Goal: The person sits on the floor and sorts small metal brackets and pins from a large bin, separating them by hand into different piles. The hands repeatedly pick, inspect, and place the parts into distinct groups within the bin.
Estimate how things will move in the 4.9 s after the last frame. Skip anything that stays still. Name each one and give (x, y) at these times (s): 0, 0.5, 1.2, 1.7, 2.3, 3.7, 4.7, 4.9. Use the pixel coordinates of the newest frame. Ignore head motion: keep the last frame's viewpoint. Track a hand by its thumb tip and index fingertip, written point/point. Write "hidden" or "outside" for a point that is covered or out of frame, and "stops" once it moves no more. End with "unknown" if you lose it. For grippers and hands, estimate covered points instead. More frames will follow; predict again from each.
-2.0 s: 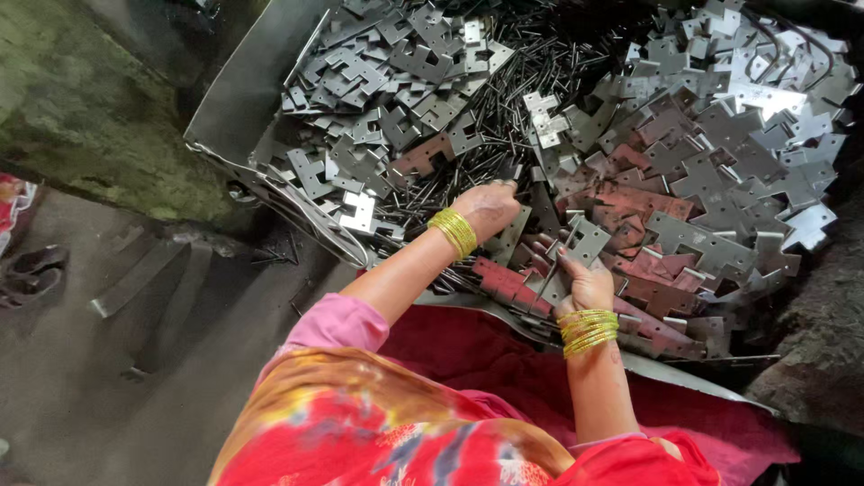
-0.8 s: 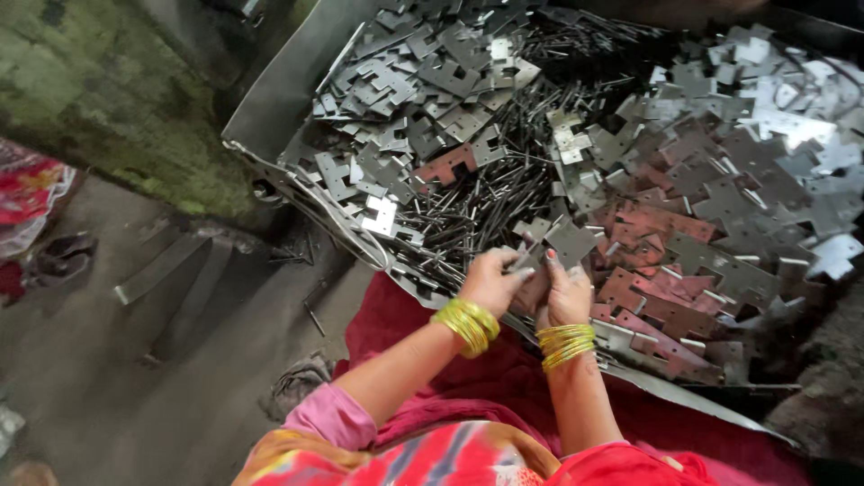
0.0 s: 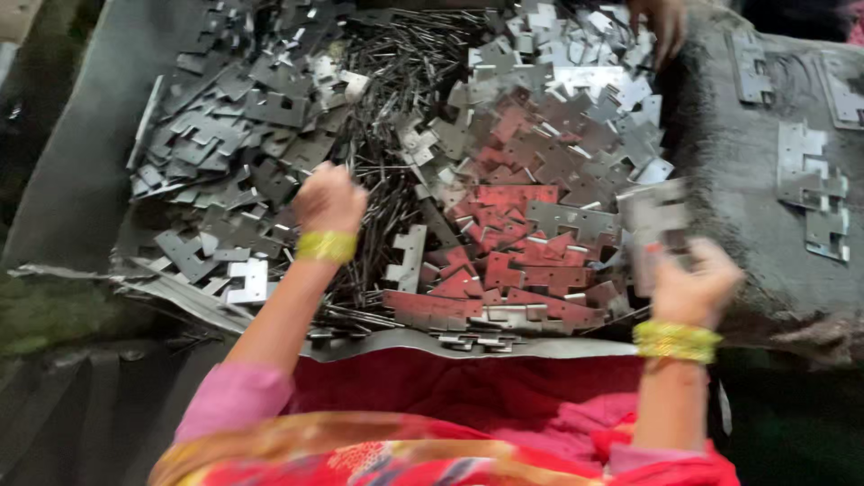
notched steel hinge leaf: hidden (386, 295) (378, 226) (554, 218) (447, 276) (734, 200) hidden hidden
notched steel hinge leaf: (406, 257) (406, 257) (405, 248) (404, 243) (399, 240) (755, 205) hidden hidden
notched steel hinge leaf: hidden hidden hidden hidden hidden (298, 207) (338, 295) (366, 270)
thin steel hinge pin: hidden hidden hidden (532, 219) (430, 290) hidden hidden hidden
left hand: (361, 192)/(352, 175) (381, 281)/(387, 292) (299, 295)/(297, 291) (384, 257)/(379, 250) (373, 248)/(366, 240) (296, 245)/(293, 234) (344, 292)/(352, 298) (308, 283)/(322, 283)
right hand: (655, 253)/(666, 246) (515, 311)/(527, 241) (388, 221)/(387, 223) (568, 190)/(562, 193) (436, 252)/(430, 249) (697, 212)/(716, 214) (353, 347)/(316, 279) (367, 286)/(366, 266)

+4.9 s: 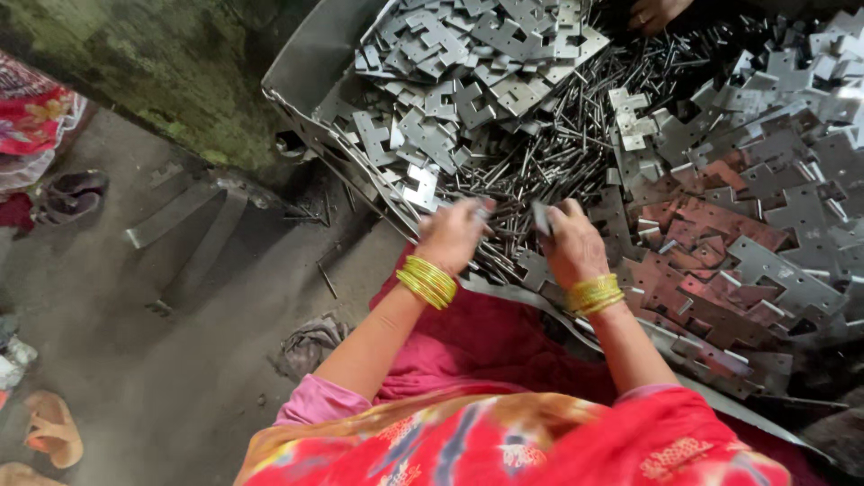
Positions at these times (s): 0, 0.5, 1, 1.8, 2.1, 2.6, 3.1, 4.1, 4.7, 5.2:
notched steel hinge leaf: (541, 220) (589, 237) (613, 265) (584, 237) (518, 281) outside hidden hidden hidden hidden
notched steel hinge leaf: hidden hidden (511, 243) (550, 242) (522, 264) outside hidden hidden hidden hidden
notched steel hinge leaf: hidden hidden hidden hidden hidden hidden (664, 296) (760, 289) (564, 284) (536, 259)
notched steel hinge leaf: hidden hidden hidden hidden hidden (575, 281) (573, 278) (571, 272) (549, 271) (533, 238)
left hand: (484, 209)/(489, 215) (497, 220)/(494, 224) (496, 240)/(495, 230) (553, 260)/(544, 245) (497, 268)/(496, 259) (470, 190)/(463, 192) (611, 331)/(639, 323) (538, 263)/(530, 255) (566, 248)/(581, 226) (510, 265)/(502, 262)
right hand: (535, 235)/(542, 217) (604, 257)/(607, 247) (617, 239)/(615, 231) (573, 227)/(565, 216) (537, 287)/(539, 262) outside (704, 295)/(652, 277) (797, 270)/(769, 262) (577, 244)/(556, 231) (553, 242)/(590, 218)

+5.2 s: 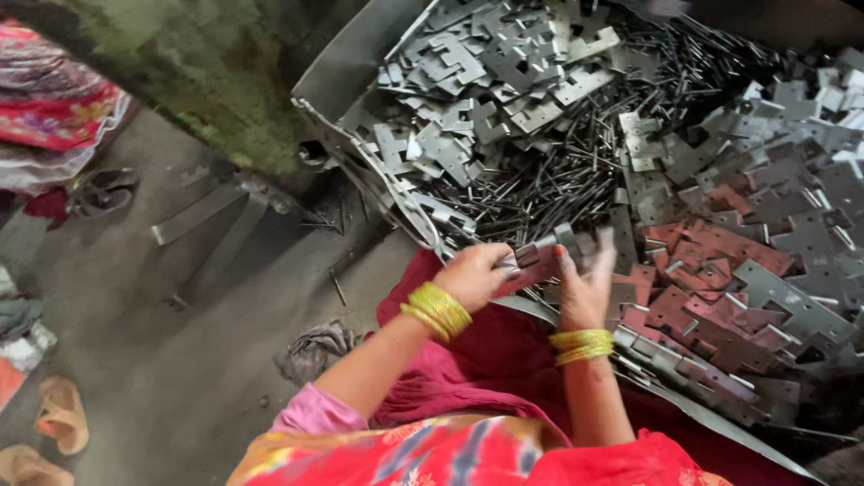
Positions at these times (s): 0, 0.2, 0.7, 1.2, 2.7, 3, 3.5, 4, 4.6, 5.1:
notched steel hinge leaf: (543, 267) (515, 293) outside hidden hidden hidden hidden hidden hidden hidden
notched steel hinge leaf: (540, 248) (528, 276) outside hidden hidden hidden hidden hidden hidden hidden
notched steel hinge leaf: hidden hidden hidden hidden (531, 256) (653, 275) (666, 308) (660, 294) (598, 258) (589, 290)
notched steel hinge leaf: hidden hidden hidden hidden hidden hidden (576, 270) (586, 260) (571, 262) (612, 283)
left hand: (517, 273)/(509, 270) (509, 276)/(503, 275) (472, 155)/(470, 156) (458, 174)/(459, 174) (530, 179)/(512, 180) (528, 178)/(521, 179) (544, 281)/(554, 252) (570, 246)/(579, 241) (568, 287)/(562, 273) (453, 214)/(446, 220)
right hand: (559, 251)/(595, 230) (536, 300)/(540, 277) outside (769, 304)/(786, 296) (556, 230)/(542, 222) (693, 262)/(661, 242) (670, 284)/(666, 275) (658, 276)/(656, 262) (599, 250)/(600, 238) (616, 301)/(624, 286)

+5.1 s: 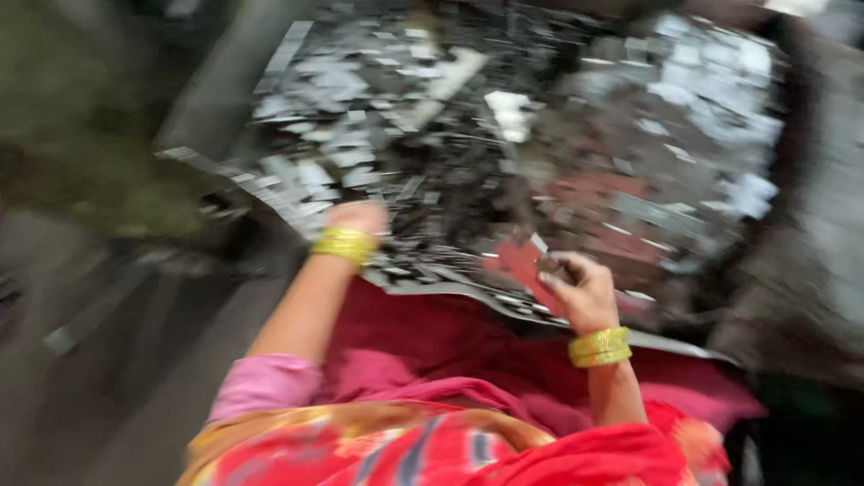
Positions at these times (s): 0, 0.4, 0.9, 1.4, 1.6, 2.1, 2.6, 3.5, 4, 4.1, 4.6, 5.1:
notched steel hinge leaf: (524, 270) outside hidden hidden hidden hidden hidden hidden hidden hidden hidden hidden
notched steel hinge leaf: (543, 259) outside hidden hidden hidden hidden hidden hidden hidden hidden hidden hidden
notched steel hinge leaf: hidden hidden (518, 271) (469, 193) (517, 190) (566, 296) (511, 276) (764, 267) hidden hidden hidden hidden
notched steel hinge leaf: hidden hidden hidden hidden hidden (521, 220) (497, 259) (804, 259) hidden hidden hidden hidden
notched steel hinge leaf: hidden hidden hidden hidden hidden hidden hidden hidden hidden hidden (387, 161) (558, 266)
left hand: (385, 221)/(380, 228) (394, 191)/(397, 185) (492, 261)/(480, 233) (396, 251)/(399, 234) (428, 239)/(426, 231) (522, 211)/(520, 202) (500, 242)/(486, 215) (395, 158)/(391, 161) (377, 148)/(367, 146) (377, 174)/(369, 174) (396, 200)/(407, 192) (427, 235)/(428, 225)
right hand: (549, 276)/(554, 260) outside (545, 237)/(522, 230) (463, 203)/(476, 206) (511, 191)/(518, 192) (567, 269)/(560, 257) (530, 239)/(503, 233) (771, 291)/(799, 301) (655, 239)/(666, 228) (550, 258)/(556, 245) (456, 253)/(474, 199) (577, 239)/(564, 226)

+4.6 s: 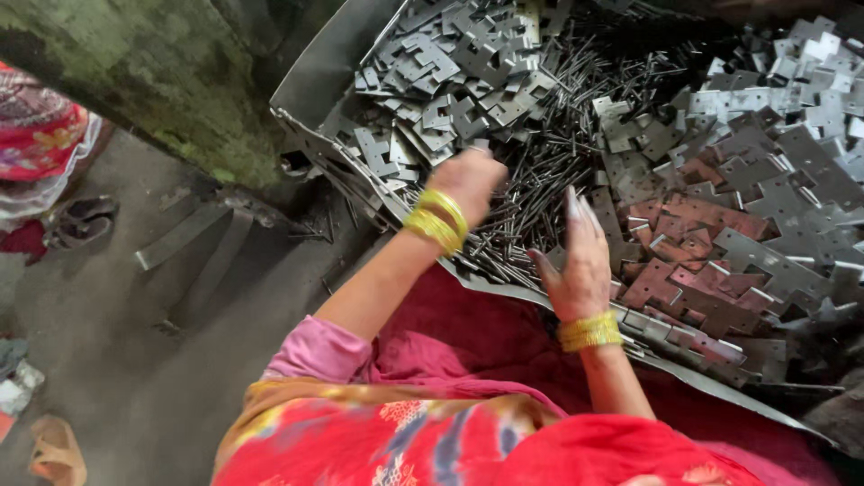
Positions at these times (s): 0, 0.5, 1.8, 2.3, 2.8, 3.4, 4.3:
notched steel hinge leaf: (479, 151) (639, 283) (613, 283) (600, 293) outside hidden hidden
notched steel hinge leaf: hidden hidden (598, 268) (616, 279) outside hidden hidden
notched steel hinge leaf: hidden hidden hidden hidden (537, 234) (585, 208) (694, 195)
left hand: (481, 191)/(494, 185) (502, 231)/(504, 221) (592, 286)/(583, 268) (530, 267)/(529, 251) (528, 227)/(530, 207) (455, 332)/(455, 325) (556, 339)/(560, 316)
right hand: (540, 253)/(570, 202) (666, 258)/(652, 242) (628, 263)/(614, 249) (628, 304)/(631, 291) outside (578, 219)/(571, 218) (684, 176)/(686, 199)

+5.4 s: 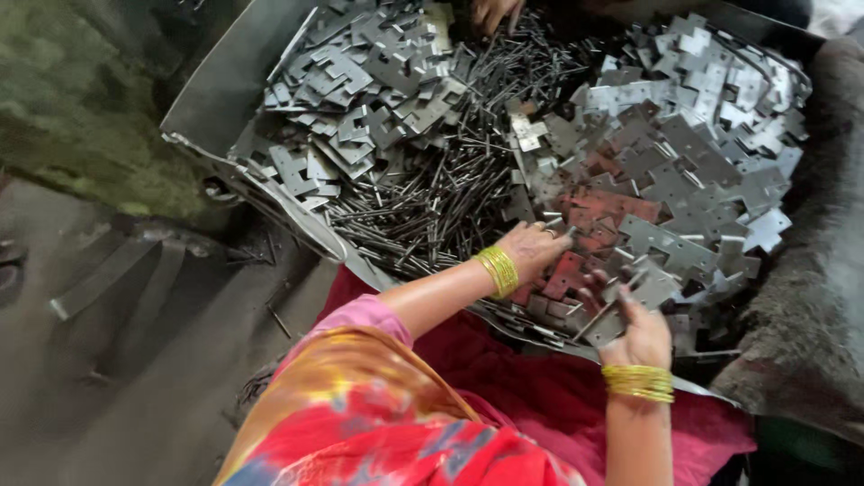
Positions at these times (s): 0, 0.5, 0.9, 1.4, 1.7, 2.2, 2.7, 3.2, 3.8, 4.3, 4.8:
notched steel hinge leaf: (630, 302) (509, 279) (516, 265) (503, 289) (678, 268) hidden hidden hidden hidden hidden hidden
notched steel hinge leaf: (562, 240) (449, 225) (493, 264) (515, 273) (704, 260) hidden hidden hidden hidden hidden hidden
notched steel hinge leaf: hidden hidden hidden hidden hidden hidden (444, 289) (454, 188) (660, 323) (516, 282) (504, 278)
notched steel hinge leaf: hidden hidden hidden hidden hidden hidden hidden hidden (549, 181) (532, 237) (480, 280)
thin steel hinge pin: (602, 311) (493, 283) (485, 270) hidden hidden hidden hidden hidden hidden hidden hidden
thin steel hinge pin: hidden hidden hidden hidden hidden hidden hidden hidden (640, 330) (557, 303) (476, 276)
left hand: (542, 260)/(550, 240) (432, 237)/(432, 213) (487, 294)/(470, 276) (421, 197)/(421, 194) (361, 142)/(359, 151) (487, 235)/(485, 222) (426, 237)/(417, 215) (401, 234)/(400, 225) (518, 218)/(537, 206) (501, 251)/(498, 248) (477, 291)/(476, 287)
right hand: (625, 282)/(620, 264) (509, 263)/(497, 250) (503, 258)/(503, 245) (525, 300)/(525, 282) (692, 293)/(713, 282) (639, 276)/(701, 242) (462, 256)/(439, 250) (471, 192)/(472, 197) (694, 299)/(675, 285) (542, 262)/(514, 248) (498, 257)/(510, 237)

